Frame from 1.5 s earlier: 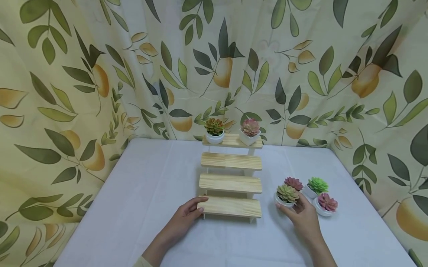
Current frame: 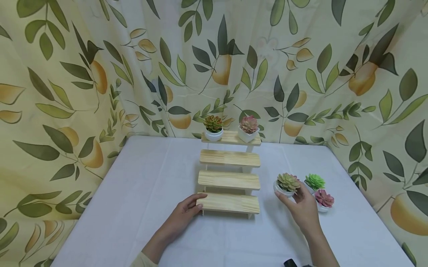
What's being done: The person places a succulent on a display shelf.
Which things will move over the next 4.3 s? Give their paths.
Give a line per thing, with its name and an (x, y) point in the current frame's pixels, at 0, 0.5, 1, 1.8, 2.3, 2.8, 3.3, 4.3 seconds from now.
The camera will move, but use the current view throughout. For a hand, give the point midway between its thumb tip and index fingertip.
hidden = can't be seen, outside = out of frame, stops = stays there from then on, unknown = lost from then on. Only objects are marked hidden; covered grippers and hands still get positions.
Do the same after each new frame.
pale green succulent in round white pot: (286, 185) (283, 179) (276, 174) (264, 167) (258, 163) (245, 159) (232, 155) (214, 150)
right hand: (289, 184) (286, 178) (278, 173) (267, 166) (261, 162) (248, 158) (235, 155) (217, 151)

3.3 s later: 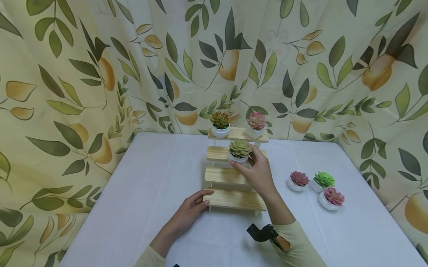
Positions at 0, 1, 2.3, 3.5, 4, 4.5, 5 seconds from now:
pale green succulent in round white pot: (239, 152) (221, 147) stops
right hand: (242, 152) (224, 148) (224, 148) (236, 154) (250, 157) (266, 162) (276, 166)

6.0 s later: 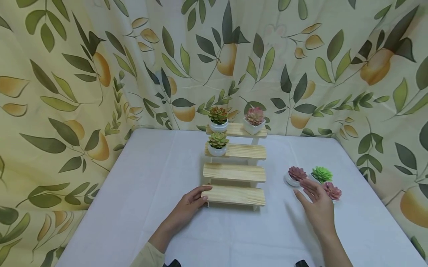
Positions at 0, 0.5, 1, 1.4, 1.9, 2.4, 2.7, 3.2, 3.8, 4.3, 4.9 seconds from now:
right hand: (306, 184) (325, 187) (341, 191) (345, 192) (345, 190) (340, 189) (339, 189) (336, 194) (333, 193) (333, 190) (331, 185)

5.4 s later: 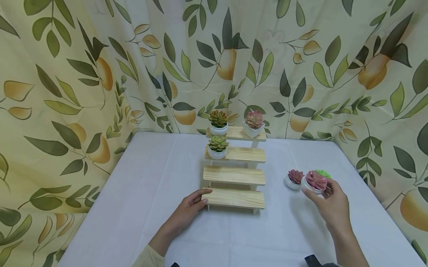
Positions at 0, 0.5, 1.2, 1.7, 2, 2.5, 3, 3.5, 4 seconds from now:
pink succulent in round white pot: (314, 182) (304, 178) (287, 170) (277, 166) (272, 162) (264, 158) (258, 154) (256, 151) (255, 150)
right hand: (321, 182) (311, 176) (291, 169) (280, 166) (275, 162) (268, 158) (261, 154) (259, 151) (259, 150)

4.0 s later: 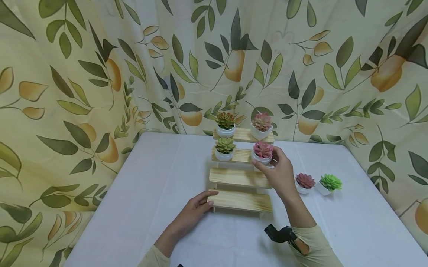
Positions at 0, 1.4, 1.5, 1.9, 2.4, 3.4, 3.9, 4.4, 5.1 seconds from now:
right hand: (267, 152) (267, 152) (267, 152) (267, 153) (276, 158) (298, 175) (306, 181) (317, 186) (319, 186)

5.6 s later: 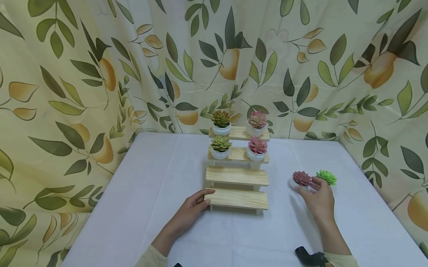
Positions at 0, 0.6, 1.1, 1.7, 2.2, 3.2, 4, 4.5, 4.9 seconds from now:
dark mauve succulent in white pot: (300, 180) (301, 180) (301, 180) (302, 180) (301, 180) (300, 181) (299, 179) (295, 178) (292, 178)
right hand: (313, 182) (312, 181) (309, 180) (308, 179) (306, 180) (304, 182) (303, 178) (299, 177) (293, 176)

